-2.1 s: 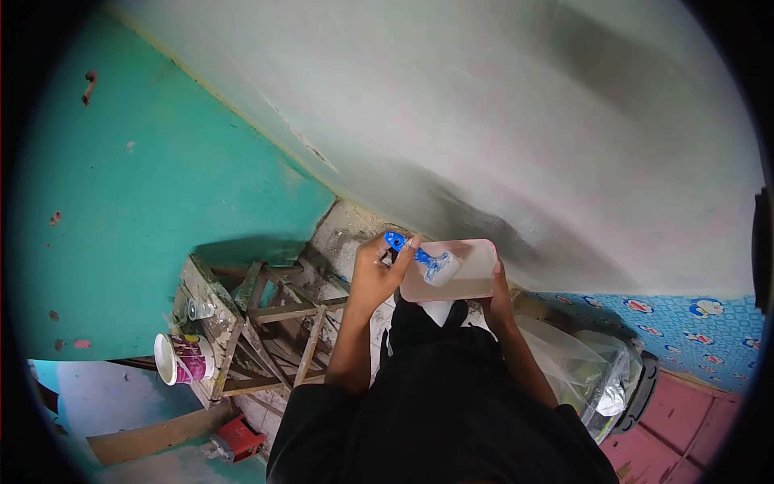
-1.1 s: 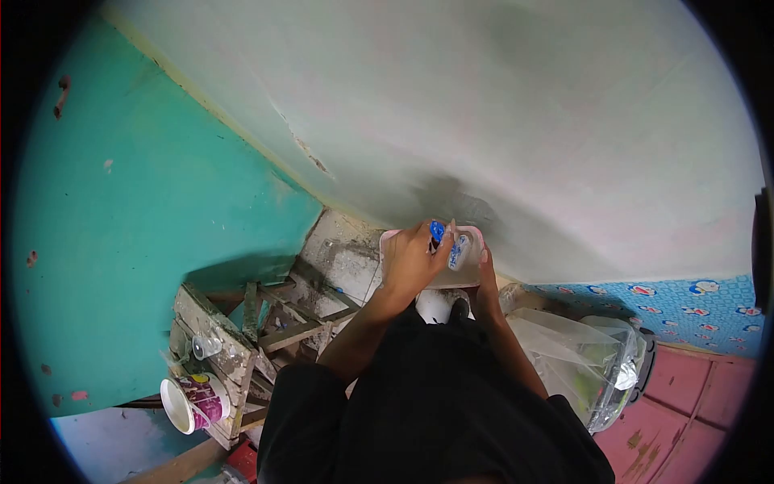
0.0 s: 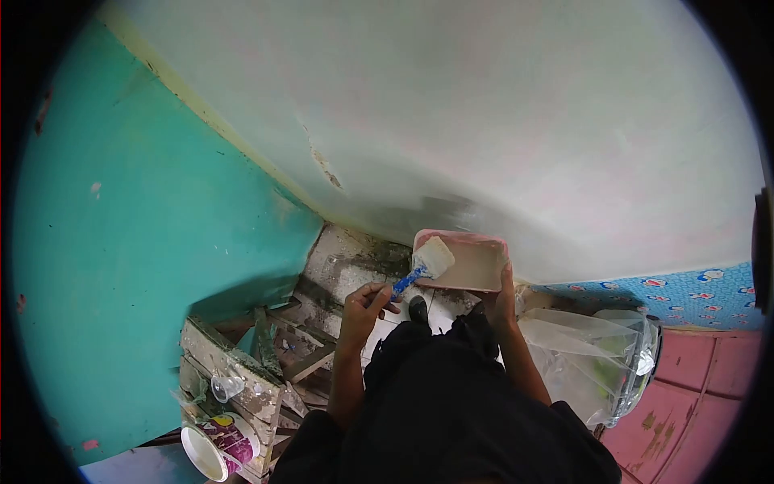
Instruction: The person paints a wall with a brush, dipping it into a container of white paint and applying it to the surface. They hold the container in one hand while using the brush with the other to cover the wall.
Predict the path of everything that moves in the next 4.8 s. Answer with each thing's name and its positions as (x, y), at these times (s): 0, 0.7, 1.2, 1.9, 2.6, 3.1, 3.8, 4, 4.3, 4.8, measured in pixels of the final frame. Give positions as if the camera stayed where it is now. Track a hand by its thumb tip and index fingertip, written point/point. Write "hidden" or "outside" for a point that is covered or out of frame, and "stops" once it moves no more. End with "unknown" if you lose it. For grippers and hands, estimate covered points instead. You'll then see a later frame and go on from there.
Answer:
blue-handled paintbrush: (417, 272) (421, 225) (422, 231) (422, 232) (425, 177) (429, 237) (448, 204) (446, 193) (439, 217) (427, 247)
pink rectangular paint container: (461, 261) (490, 265) (506, 283) (505, 288) (500, 278) (507, 285) (505, 279) (506, 277) (508, 284) (515, 290)
left hand: (388, 288)/(393, 288) (411, 244)/(413, 240) (419, 242)/(415, 243) (421, 235)/(423, 246) (415, 201)/(425, 201) (427, 249)/(427, 253) (442, 220)/(448, 232) (441, 219)/(448, 226) (434, 230)/(436, 235) (427, 253)/(428, 258)
right hand: (511, 264)/(492, 250) (533, 279)/(518, 266) (549, 298)/(533, 282) (548, 301)/(534, 288) (544, 292)/(529, 278) (550, 300)/(537, 287) (548, 293)/(536, 278) (549, 292)/(537, 278) (550, 299)/(539, 285) (557, 302)/(544, 290)

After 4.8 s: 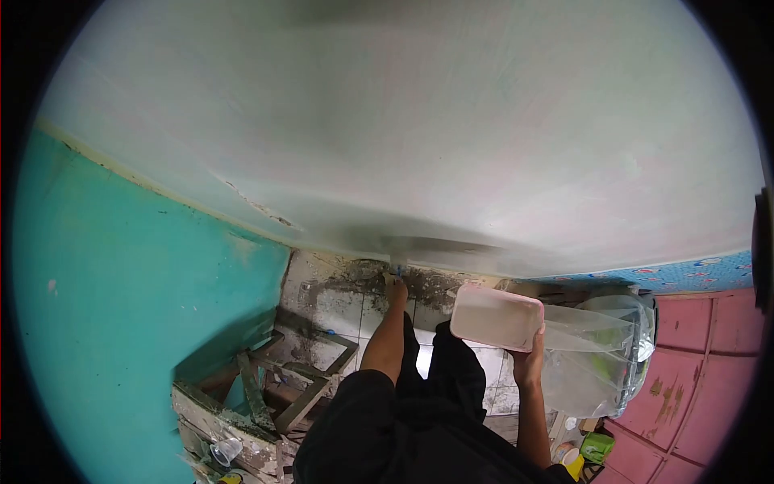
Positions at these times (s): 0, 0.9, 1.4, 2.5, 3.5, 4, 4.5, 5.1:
blue-handled paintbrush: (398, 269) (377, 239) (378, 272) (372, 251) (318, 220) (381, 258) (355, 252) (348, 245)
pink rectangular paint container: (497, 318) (480, 309) (484, 321) (464, 321) (464, 318) (474, 318) (473, 320) (459, 322)
left hand: (398, 276)/(401, 280) (372, 255)/(381, 260) (375, 278)/(379, 286) (368, 268)/(369, 277) (311, 267)/(331, 260) (376, 276)/(377, 283) (349, 261)/(354, 273) (342, 260)/(350, 267)
right hand: (545, 328)/(530, 312) (528, 315)/(514, 299) (531, 326)/(518, 311) (515, 322)/(501, 303) (519, 320)/(505, 297) (526, 324)/(512, 302) (524, 324)/(511, 303) (511, 321)/(498, 300)

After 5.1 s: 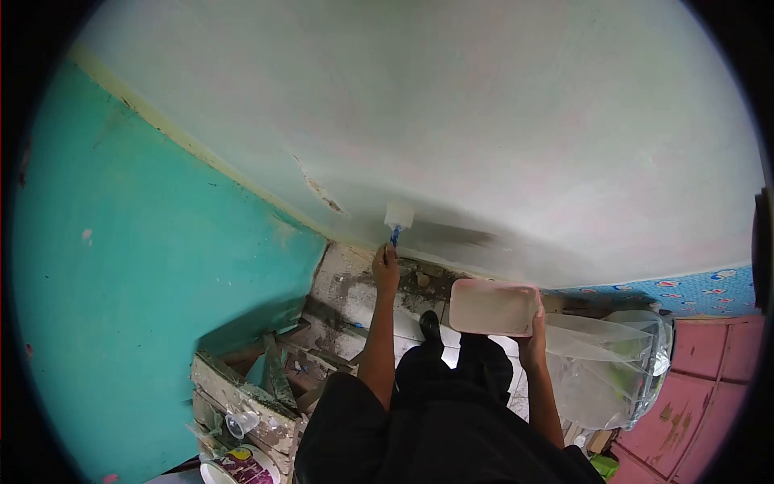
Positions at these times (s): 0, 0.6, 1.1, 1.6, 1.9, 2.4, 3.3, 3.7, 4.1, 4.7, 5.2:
blue-handled paintbrush: (395, 231) (387, 235) (368, 191) (392, 262) (403, 283) (450, 375) (502, 390) (475, 397) (448, 366) (380, 244) (393, 254)
pink rectangular paint container: (495, 309) (496, 310) (485, 305) (485, 308) (472, 317) (474, 357) (504, 384) (504, 373) (496, 338) (475, 299) (481, 301)
left hand: (389, 244)/(395, 252) (380, 242)/(385, 258) (355, 220)/(371, 232) (389, 270)/(390, 279) (393, 302)/(391, 300) (446, 370)/(439, 371) (504, 389)/(494, 386) (452, 401)/(455, 401) (432, 389)/(437, 378) (374, 261)/(377, 261) (391, 261)/(393, 265)
right hand: (543, 309)/(532, 291) (544, 312)/(533, 293) (535, 304)/(522, 286) (533, 308)/(517, 294) (521, 315)/(506, 298) (523, 348)/(503, 327) (543, 377)/(527, 356) (550, 369)/(533, 352) (545, 337)/(521, 326) (524, 306)/(505, 290) (528, 308)/(516, 294)

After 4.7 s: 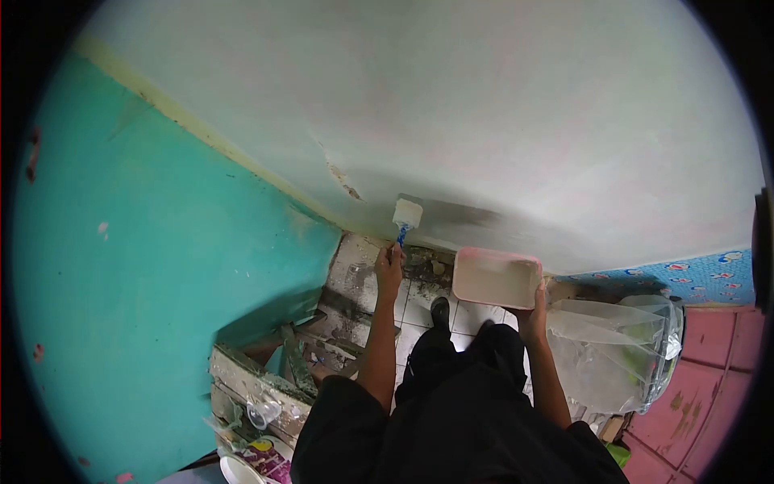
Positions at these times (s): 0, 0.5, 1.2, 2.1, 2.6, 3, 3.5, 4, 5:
blue-handled paintbrush: (403, 229) (411, 241) (394, 204) (419, 240) (404, 225) (371, 184) (388, 210) (386, 221) (395, 234)
pink rectangular paint container: (497, 280) (503, 282) (493, 273) (504, 292) (496, 292) (484, 287) (491, 293) (483, 292) (480, 285)
left hand: (397, 245)/(399, 245) (409, 247)/(411, 251) (384, 217)/(389, 231) (416, 249)/(417, 257) (397, 229)/(399, 241) (356, 205)/(367, 218) (384, 223)/(387, 225) (379, 229)/(381, 239) (389, 242)/(390, 248)
right hand: (545, 284)/(525, 270) (548, 286)/(535, 275) (539, 272)/(526, 260) (549, 294)/(535, 285) (542, 292)/(529, 282) (530, 285)/(516, 273) (537, 293)/(523, 282) (530, 292)/(518, 280) (527, 281)/(512, 272)

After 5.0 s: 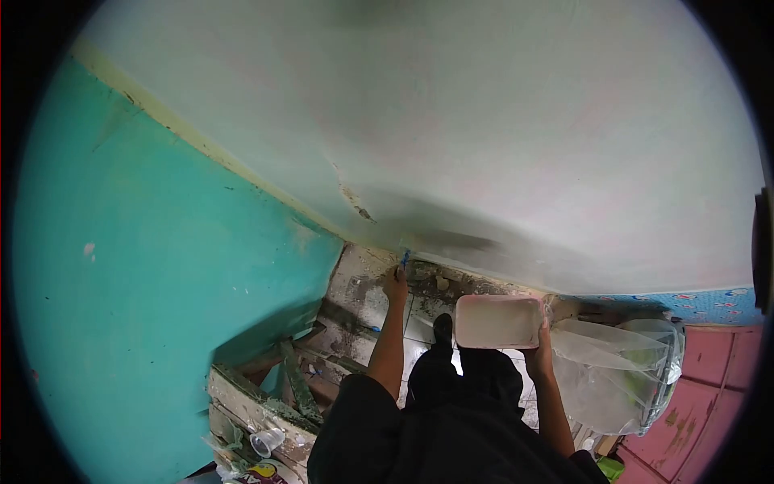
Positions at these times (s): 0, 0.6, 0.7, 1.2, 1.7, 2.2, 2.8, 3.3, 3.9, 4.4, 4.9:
blue-handled paintbrush: (405, 257) (387, 226) (372, 218) (403, 252) (403, 250) (371, 225) (403, 268) (379, 232) (390, 212) (383, 242) (357, 201)
pink rectangular paint container: (498, 322) (494, 319) (492, 319) (489, 328) (486, 330) (474, 326) (478, 330) (471, 328) (478, 326) (479, 328) (465, 327)
left hand: (399, 265)/(399, 270) (371, 247)/(382, 260) (363, 249)/(373, 254) (399, 262)/(399, 261) (399, 255)/(397, 260) (362, 247)/(369, 247) (398, 272)/(397, 277) (370, 245)/(371, 256) (384, 236)/(389, 242) (376, 254)/(378, 265) (348, 226)/(358, 243)
right hand: (548, 321)/(531, 308) (543, 318)/(526, 305) (540, 316)/(522, 305) (535, 321)/(521, 309) (530, 321)/(516, 313) (519, 313)/(505, 303) (519, 318)/(508, 309) (515, 317)/(501, 305) (526, 319)/(512, 302) (526, 321)/(513, 305) (517, 318)/(497, 298)

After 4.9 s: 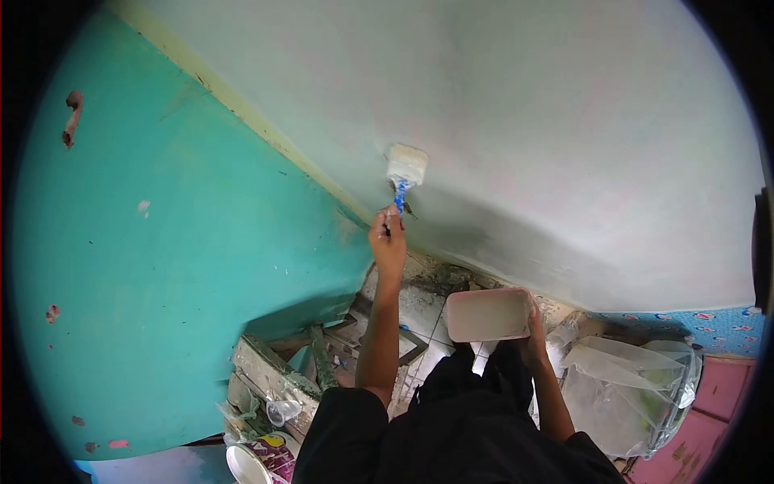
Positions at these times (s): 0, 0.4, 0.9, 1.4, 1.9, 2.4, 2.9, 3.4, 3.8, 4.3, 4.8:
blue-handled paintbrush: (402, 188) (423, 237) (504, 310) (537, 315) (525, 308) (495, 327) (423, 233) (425, 251) (422, 235) (397, 203) (425, 255)
pink rectangular paint container: (489, 315) (502, 316) (521, 316) (539, 314) (542, 308) (537, 300) (514, 296) (481, 317) (466, 329) (458, 327) (467, 333)
left hand: (392, 208)/(399, 224) (413, 257)/(417, 268) (490, 303)/(485, 308) (540, 303)/(527, 306) (509, 300)/(503, 309) (482, 352)/(486, 344) (418, 254)/(418, 250) (421, 262)/(422, 262) (416, 243)/(418, 249) (388, 229)/(392, 225) (420, 262)/(421, 264)
right hand: (537, 308)/(521, 292) (549, 306)/(535, 291) (569, 305)/(548, 286) (579, 303)/(564, 283) (586, 293)/(569, 277) (583, 286)/(563, 275) (555, 281)/(542, 269) (518, 309)/(511, 297) (501, 324)/(497, 313) (495, 325)/(491, 312) (501, 329)/(498, 317)

